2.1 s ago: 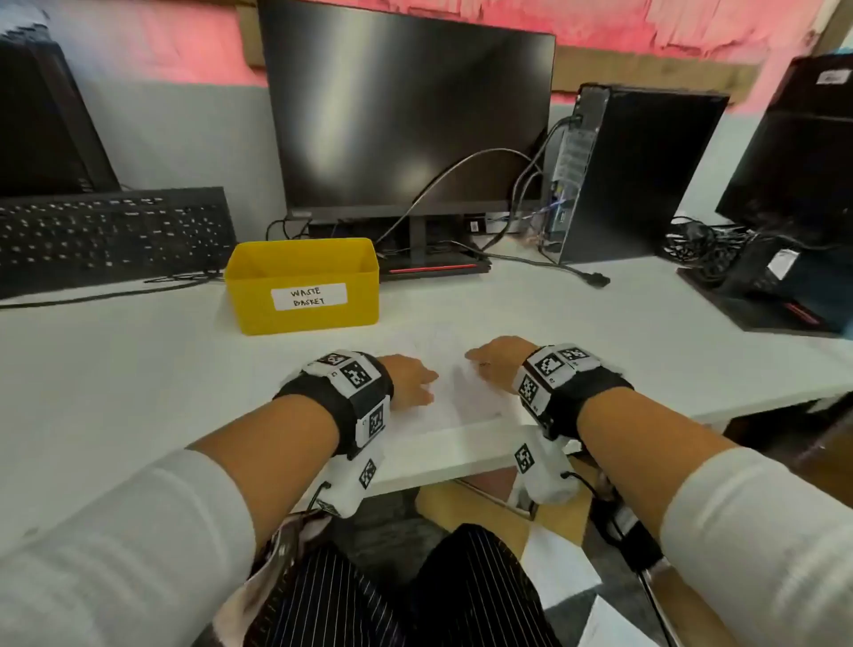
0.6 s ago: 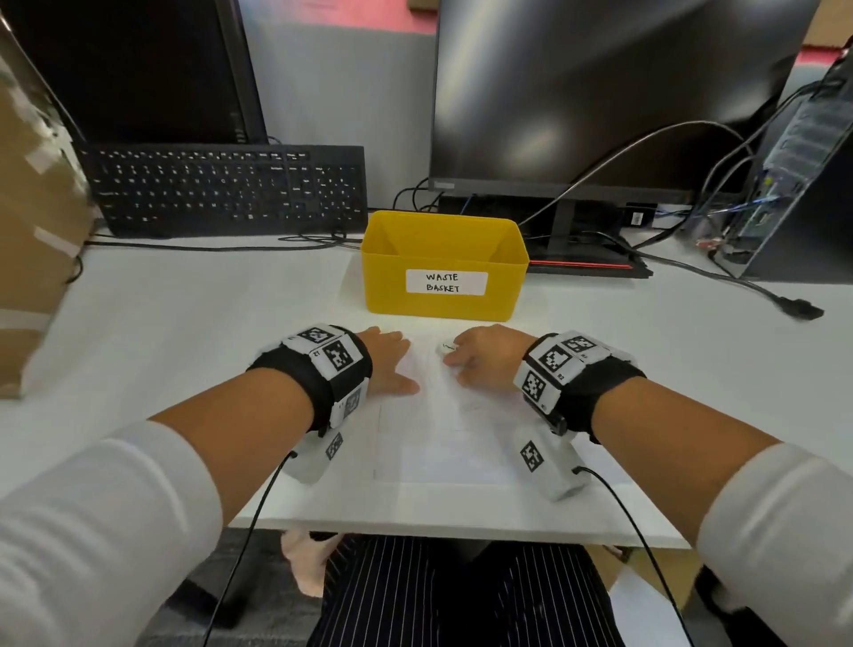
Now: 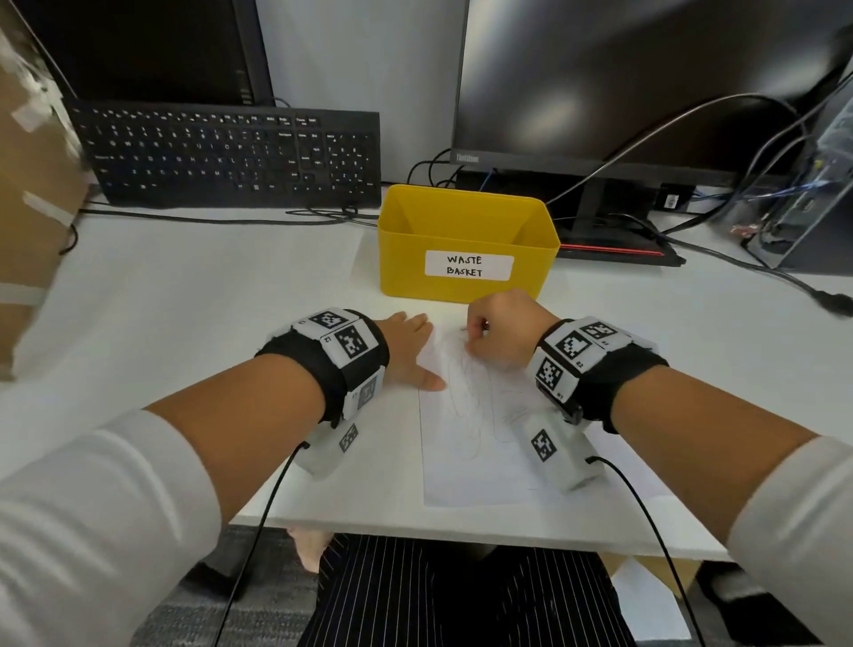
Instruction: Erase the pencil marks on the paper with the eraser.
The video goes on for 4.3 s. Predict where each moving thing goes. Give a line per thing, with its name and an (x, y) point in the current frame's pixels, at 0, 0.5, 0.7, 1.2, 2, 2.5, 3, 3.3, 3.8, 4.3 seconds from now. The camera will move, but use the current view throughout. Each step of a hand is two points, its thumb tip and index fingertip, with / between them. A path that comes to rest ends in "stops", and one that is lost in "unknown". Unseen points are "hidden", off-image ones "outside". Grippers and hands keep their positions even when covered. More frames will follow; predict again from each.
small white eraser: (467, 330) (450, 330) (442, 338) (452, 325) (445, 326) (427, 344) (449, 322) (443, 325) (455, 318) (453, 323)
right hand: (473, 338)/(473, 340) (444, 333)/(437, 319) (435, 342)/(433, 330) (444, 327)/(443, 322) (435, 327)/(438, 320) (426, 341)/(433, 339) (446, 323)/(448, 319) (440, 322)/(442, 321) (449, 320)/(455, 315) (445, 326)/(447, 319)

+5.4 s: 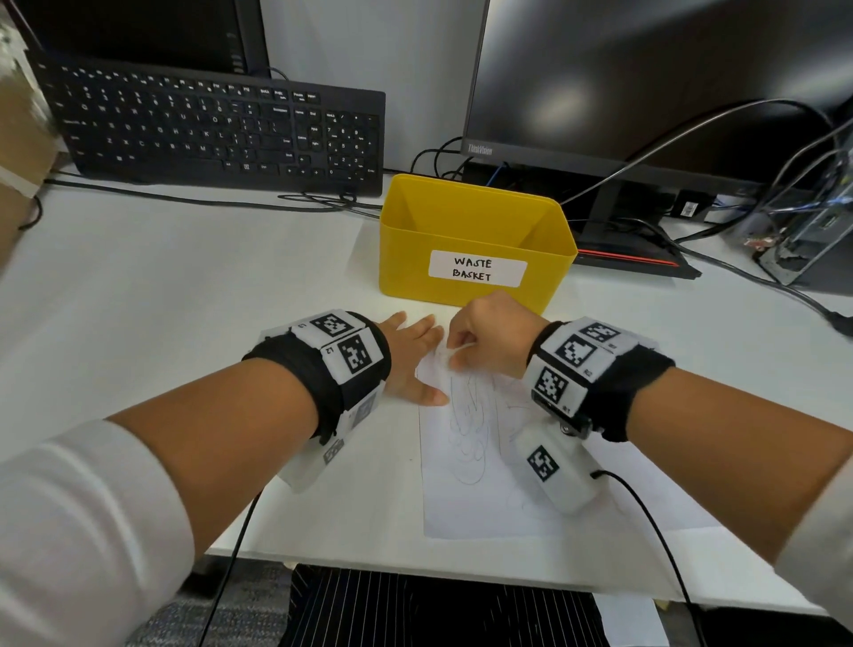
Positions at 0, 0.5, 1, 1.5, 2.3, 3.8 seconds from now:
small white eraser: (458, 351) (463, 326) (460, 328) (452, 351) (460, 340) (468, 342)
right hand: (449, 355)/(449, 340) (457, 329)/(458, 321) (455, 329)/(456, 317) (447, 348)/(446, 336) (455, 341)/(456, 328) (463, 343)/(469, 337)

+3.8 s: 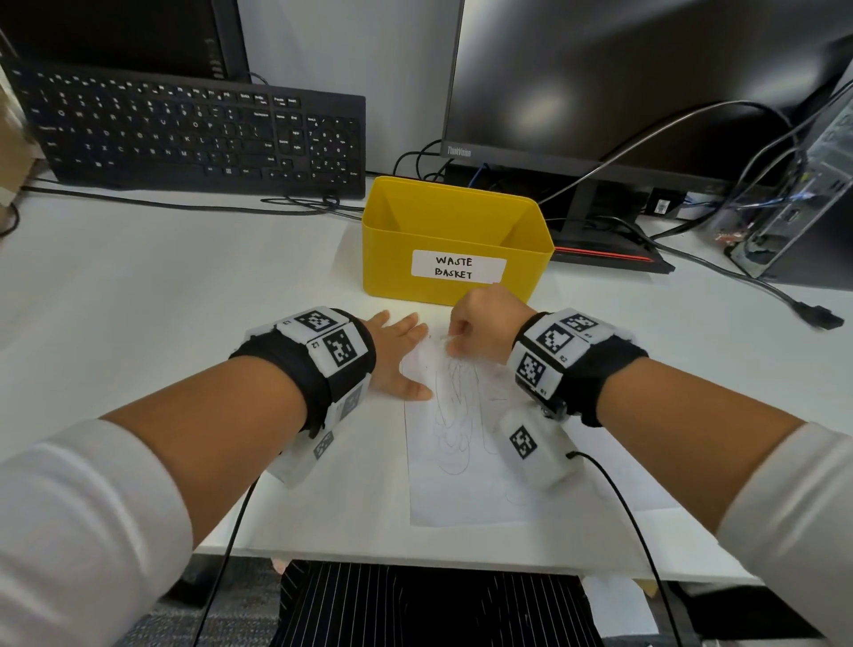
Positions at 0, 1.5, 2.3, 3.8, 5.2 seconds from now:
small white eraser: (452, 339) (455, 320) hidden (463, 335) (456, 327)
right hand: (447, 340)/(453, 334) (452, 320)/(460, 313) (445, 314)/(446, 308) (456, 337)/(459, 322) (453, 328)/(460, 320)

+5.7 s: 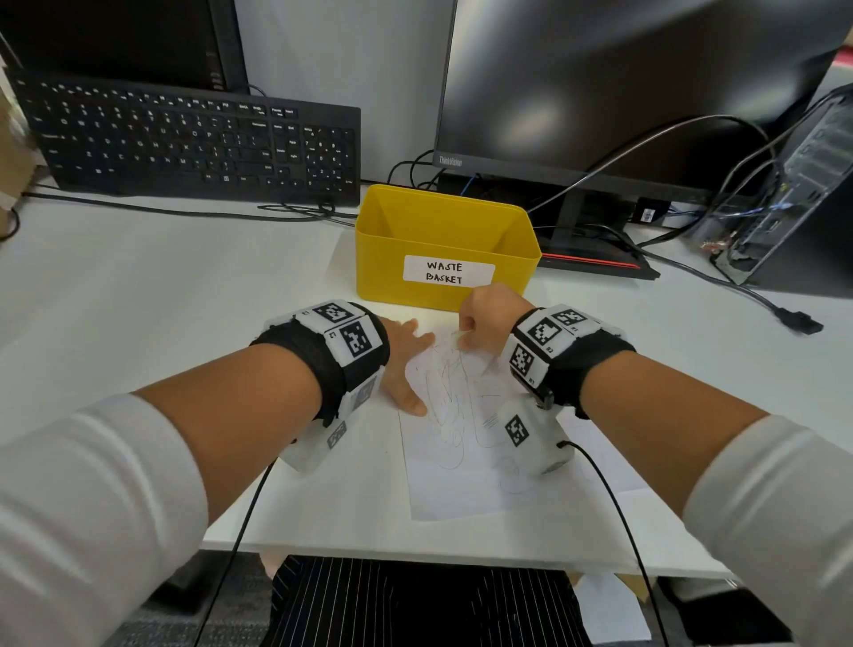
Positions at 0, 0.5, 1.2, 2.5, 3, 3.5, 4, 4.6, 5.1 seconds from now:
left hand: (422, 409)/(431, 328) (454, 384)/(439, 332) (446, 401)/(440, 330) (444, 402)/(445, 331) stops
right hand: (456, 337)/(462, 327) (458, 339)/(463, 327) (453, 330)/(458, 326) (460, 325)/(466, 315) (454, 333)/(459, 324) (456, 338)/(458, 326) (463, 342)/(468, 341) (467, 343)/(471, 334) (472, 343)/(477, 339)

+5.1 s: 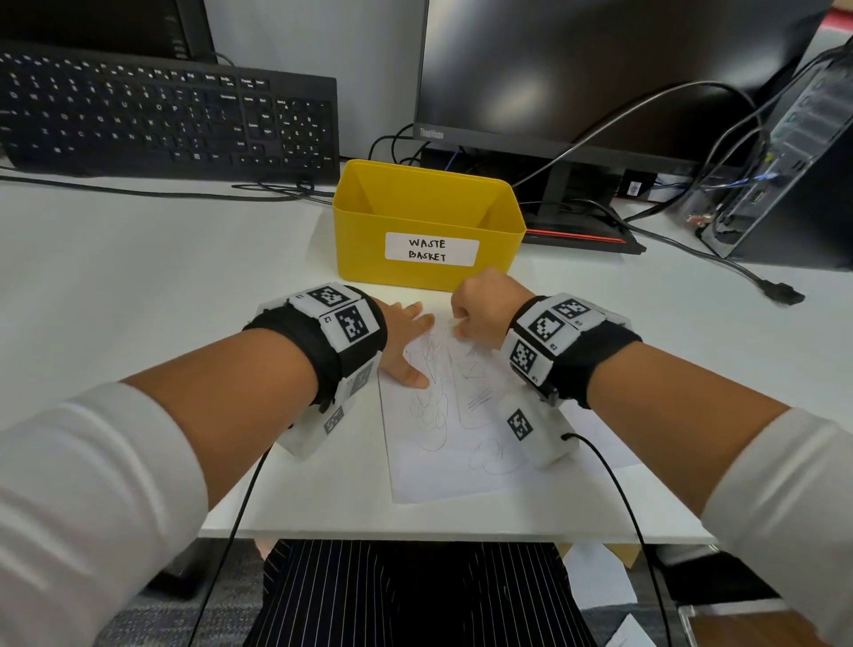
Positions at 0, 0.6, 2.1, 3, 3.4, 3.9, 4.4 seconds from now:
small white eraser: (457, 321) (445, 324) (442, 334) (431, 336) (425, 331) (424, 315) (420, 329)
left hand: (425, 383)/(430, 309) (426, 383)/(432, 312) (424, 385)/(431, 310) (422, 389)/(433, 317) (423, 386)/(420, 306) (417, 383)/(401, 306) (412, 396)/(420, 315)
right hand: (457, 321)/(463, 318) (436, 324)/(442, 318) (439, 333)/(444, 324) (432, 332)/(438, 330) (423, 330)/(429, 324) (422, 318)/(427, 305) (415, 329)/(423, 322)

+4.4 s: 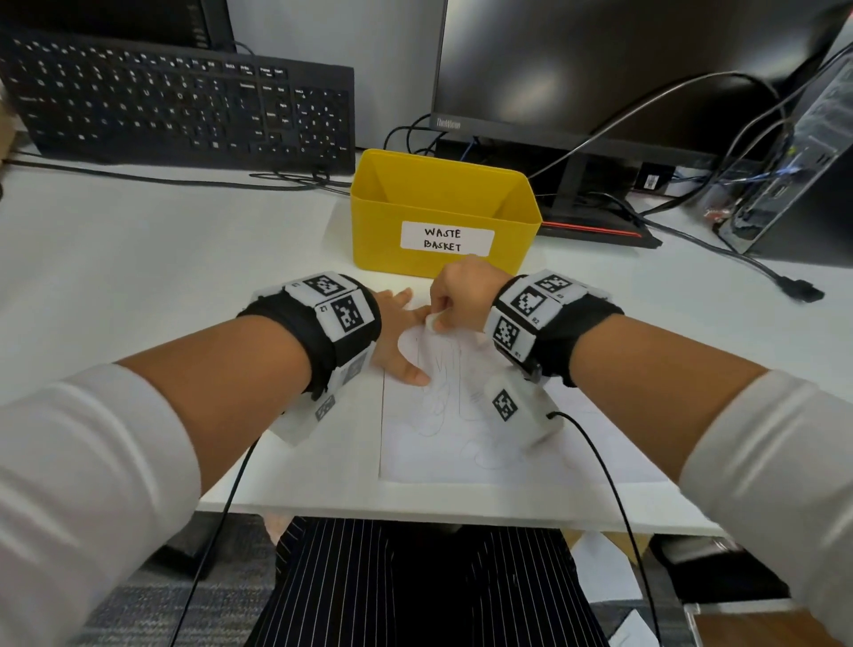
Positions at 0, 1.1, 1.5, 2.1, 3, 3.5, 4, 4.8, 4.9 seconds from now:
small white eraser: (435, 317) (419, 324) (418, 345) (424, 365) (434, 339) (442, 344) (443, 326) (446, 324) (446, 336)
left hand: (426, 382)/(434, 303) (426, 384)/(430, 309) (413, 387)/(426, 308) (411, 389)/(425, 303) (410, 386)/(426, 298) (406, 391)/(425, 297) (411, 389)/(437, 307) (440, 379)/(457, 309) (438, 382)/(449, 309)
right hand: (430, 317)/(437, 311) (414, 319)/(426, 312) (414, 339)/(423, 336) (420, 360)/(439, 371) (437, 338)/(454, 335) (437, 344)/(448, 337) (438, 325)/(440, 317) (444, 318)/(448, 313) (448, 332)/(464, 335)

